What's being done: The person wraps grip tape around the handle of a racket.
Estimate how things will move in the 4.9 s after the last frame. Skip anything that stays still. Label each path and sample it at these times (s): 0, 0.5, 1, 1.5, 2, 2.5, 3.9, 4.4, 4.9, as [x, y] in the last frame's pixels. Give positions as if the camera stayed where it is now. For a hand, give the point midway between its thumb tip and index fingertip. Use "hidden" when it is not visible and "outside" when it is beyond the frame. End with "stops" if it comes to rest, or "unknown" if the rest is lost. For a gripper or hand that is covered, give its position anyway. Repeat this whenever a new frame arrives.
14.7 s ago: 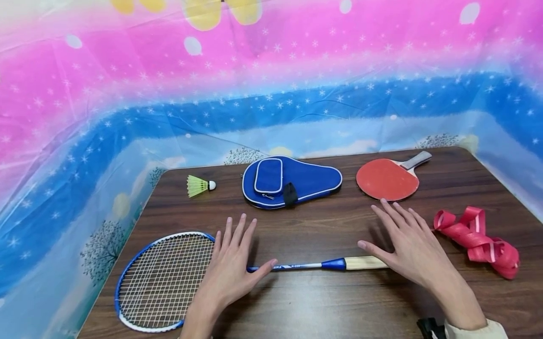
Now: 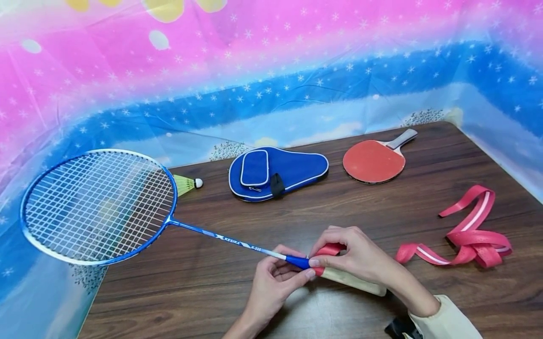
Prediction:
blue and white badminton racket: [220, 236] [215, 242] [214, 244] [212, 241] [215, 248] [213, 253] [211, 254] [210, 249] [206, 248]
left hand: [301, 259] [301, 258] [302, 260] [300, 256] [304, 262] [303, 262] [300, 260] [299, 253] [295, 247]

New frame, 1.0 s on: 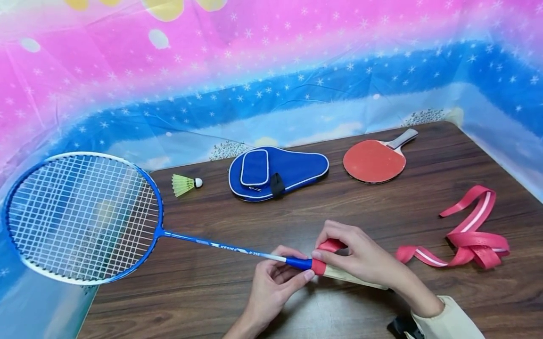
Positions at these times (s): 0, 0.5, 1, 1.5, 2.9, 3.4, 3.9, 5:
left hand: [302, 260] [300, 257] [305, 263] [304, 263] [300, 260] [300, 254] [295, 248] [294, 251]

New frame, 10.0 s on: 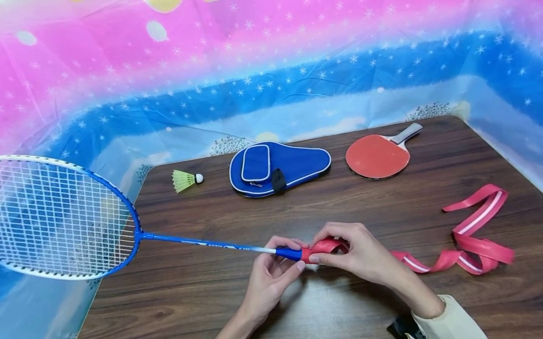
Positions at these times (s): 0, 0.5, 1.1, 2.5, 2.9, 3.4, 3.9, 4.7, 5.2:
blue and white badminton racket: [199, 242] [201, 237] [205, 235] [205, 230] [202, 218] [199, 218] [194, 219] [196, 213] [191, 216]
right hand: [306, 249] [304, 252] [309, 260] [302, 255] [302, 248] [300, 247] [303, 249] stops

